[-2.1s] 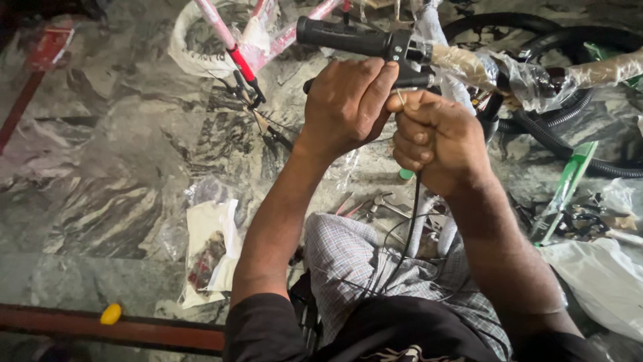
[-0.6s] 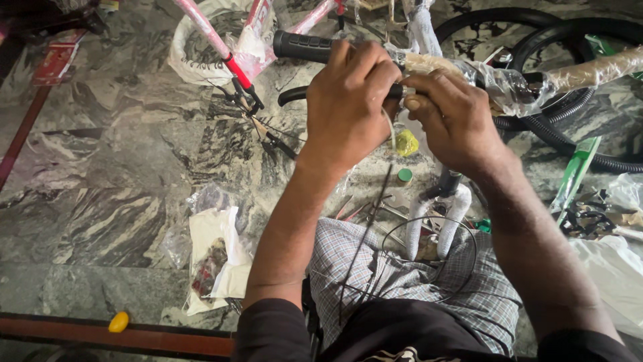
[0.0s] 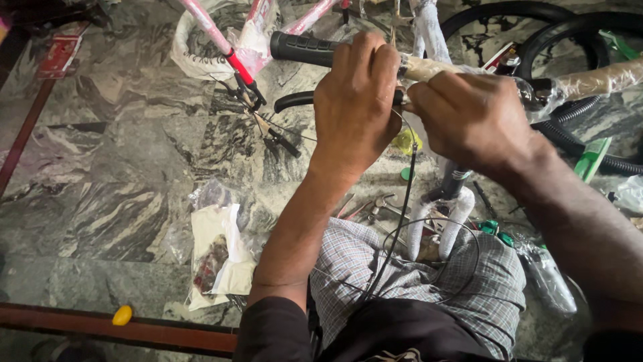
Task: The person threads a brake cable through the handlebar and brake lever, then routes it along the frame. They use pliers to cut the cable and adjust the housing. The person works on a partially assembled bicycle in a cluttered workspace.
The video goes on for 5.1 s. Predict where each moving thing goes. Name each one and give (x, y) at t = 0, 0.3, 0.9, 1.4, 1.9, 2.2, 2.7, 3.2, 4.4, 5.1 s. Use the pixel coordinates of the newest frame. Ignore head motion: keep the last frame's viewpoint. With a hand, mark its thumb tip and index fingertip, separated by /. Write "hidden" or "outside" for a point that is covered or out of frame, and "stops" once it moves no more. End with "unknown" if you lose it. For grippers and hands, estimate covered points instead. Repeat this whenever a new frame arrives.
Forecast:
brake cable with black housing: (403, 211) (402, 213) (401, 214) (398, 214) (399, 215) (399, 214) (401, 213) (401, 211) (389, 215) (393, 215)
plastic-wrapped bicycle handlebar and fork: (512, 93) (512, 93) (511, 88) (514, 92) (516, 88) (516, 86) (518, 86) (521, 82) stops
left hand: (384, 80)/(390, 58) (379, 95)/(393, 78) (395, 98)/(396, 82) (391, 93)/(393, 80) (394, 96)/(406, 73) (391, 100)/(406, 73) (395, 87)/(405, 56) (384, 86)/(401, 62) (405, 102)/(408, 78) (399, 95)/(408, 69)
right hand: (420, 94)/(413, 96) (414, 78)/(411, 84) (415, 103)/(422, 97) (427, 83)/(420, 85) (418, 94)/(415, 86) (437, 98)/(425, 84) (425, 94)/(426, 78) (416, 98)/(421, 78) (435, 99)/(436, 73) (441, 99)/(445, 78)

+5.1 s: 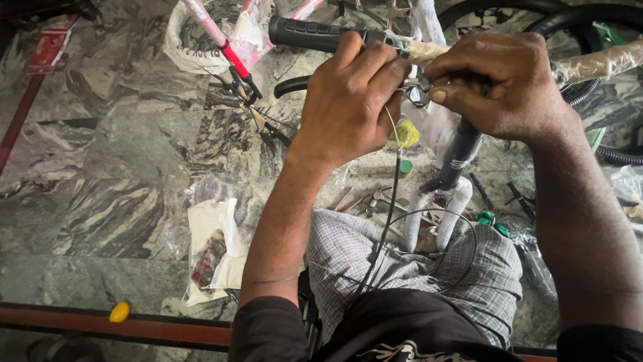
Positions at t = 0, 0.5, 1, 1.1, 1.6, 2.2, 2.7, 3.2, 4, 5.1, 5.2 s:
brake cable with black housing: (391, 209) (393, 205) (418, 84) (419, 85) (420, 86) (416, 86) (415, 85) (414, 76) (398, 77) (444, 161) (444, 162)
plastic-wrapped bicycle handlebar and fork: (517, 72) (513, 78) (511, 73) (510, 73) (513, 74) (510, 74) (505, 77) (510, 70) (499, 62) stops
left hand: (395, 89)/(403, 63) (398, 85)/(405, 64) (403, 86)/(406, 62) (403, 89)/(408, 63) (405, 85)/(409, 64) (401, 89)/(405, 68) (362, 47)/(355, 18) (394, 32)/(361, 10) (385, 78)/(387, 53) (387, 76)/(381, 63) (388, 76)/(382, 61)
right hand: (437, 93)/(440, 72) (396, 134)/(395, 134) (431, 82)/(440, 95) (432, 84)/(442, 97) (438, 81)/(444, 100) (433, 83)/(442, 100) (430, 80)/(437, 100) (429, 70)/(433, 89) (411, 81)/(413, 74) (407, 64)/(406, 59) (407, 68)/(410, 61)

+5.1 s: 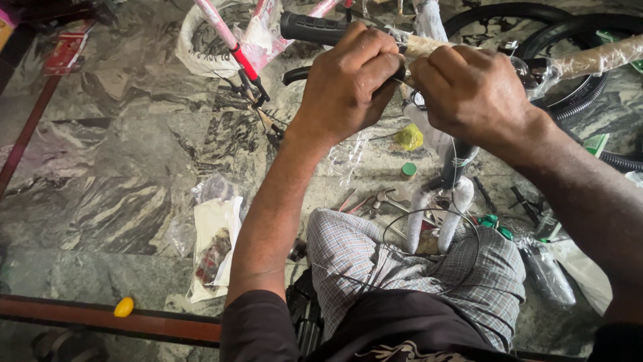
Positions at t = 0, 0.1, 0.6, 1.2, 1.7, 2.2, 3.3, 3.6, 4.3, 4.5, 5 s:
brake cable with black housing: (454, 166) (454, 166) (467, 184) (469, 195) (472, 198) (472, 199) (465, 161) (463, 158) (479, 201) (474, 202) (463, 203)
plastic-wrapped bicycle handlebar and fork: (512, 72) (513, 73) (516, 68) (518, 72) (520, 73) (523, 70) (510, 96) stops
left hand: (400, 80)/(394, 67) (400, 80)/(395, 66) (403, 81)/(398, 60) (400, 34)/(385, 14) (398, 82)/(409, 45) (400, 72)/(411, 54) (449, 175)/(447, 164) (454, 200)/(456, 191) (459, 214)/(463, 202) (449, 213)/(453, 201) (443, 207)/(447, 198)
right hand: (419, 68)/(418, 63) (419, 72)/(422, 66) (432, 67)/(442, 75) (429, 67)/(437, 77) (427, 71)/(432, 77) (428, 70)/(431, 75) (460, 194)/(472, 182) (456, 182)/(456, 178) (511, 199)/(502, 191) (515, 203)/(503, 191) (496, 196)/(484, 187)

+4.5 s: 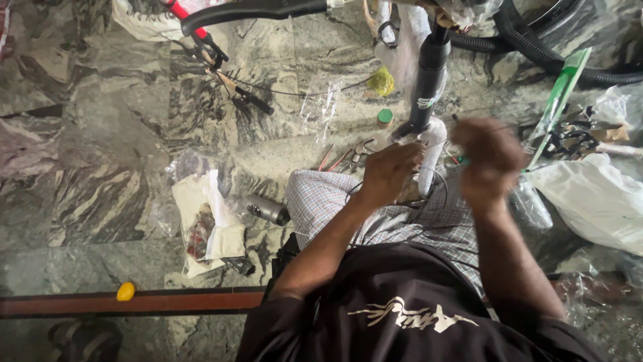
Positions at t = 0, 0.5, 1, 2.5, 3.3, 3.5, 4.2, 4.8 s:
left hand: (417, 158)/(420, 144) (412, 151)/(415, 141) (421, 164)/(424, 153) (416, 157)/(422, 140) (420, 153)/(425, 137) (422, 148)/(426, 133) (425, 146)/(431, 128) (427, 146)/(433, 132)
right hand: (481, 140)/(468, 129) (463, 133)/(450, 125) (548, 123)/(536, 108) (593, 115)/(575, 102) (576, 115)/(560, 103) (545, 115)/(543, 93) (492, 121)/(482, 113) (489, 118)/(480, 112)

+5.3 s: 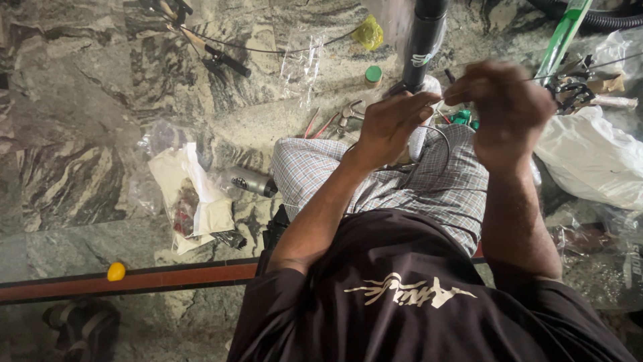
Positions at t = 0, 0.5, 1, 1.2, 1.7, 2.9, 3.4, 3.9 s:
brake cable with black housing: (442, 101) (441, 93) (451, 43) (452, 73) (615, 10) (536, 1) (539, 23) (539, 23)
plastic-wrapped bicycle handlebar and fork: (431, 5) (431, 5) (431, 5) (431, 5) outside outside (460, 5) (460, 5)
left hand: (429, 110)/(436, 94) (429, 107)/(434, 93) (427, 81)/(428, 67) (446, 81)/(440, 54) outside outside (344, 34)/(328, 12) (409, 125)/(407, 114)
right hand: (473, 75)/(462, 74) (477, 61)/(458, 61) (423, 102)/(416, 76) (477, 89)/(478, 73) (640, 49)/(637, 36) outside (402, 112)/(399, 114) (394, 190)/(395, 188)

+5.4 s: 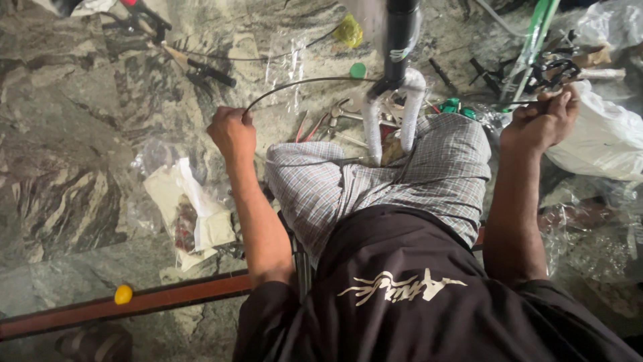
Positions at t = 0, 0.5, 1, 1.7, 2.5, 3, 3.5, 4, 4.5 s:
brake cable with black housing: (367, 79) (424, 115) (358, 121) (294, 127) (353, 115) (415, 119) (554, 54) (483, 99) (505, 69)
plastic-wrapped bicycle handlebar and fork: (402, 5) (402, 5) (402, 5) (402, 5) (402, 5) (402, 5) (402, 5) outside outside
left hand: (252, 116)/(246, 109) (448, 123)/(442, 85) (308, 133)/(309, 133) (199, 88)/(213, 85) (431, 149)/(422, 123) (507, 83)/(510, 74) (566, 9)/outside outside outside
right hand: (564, 92)/(555, 87) (461, 104)/(462, 84) unknown

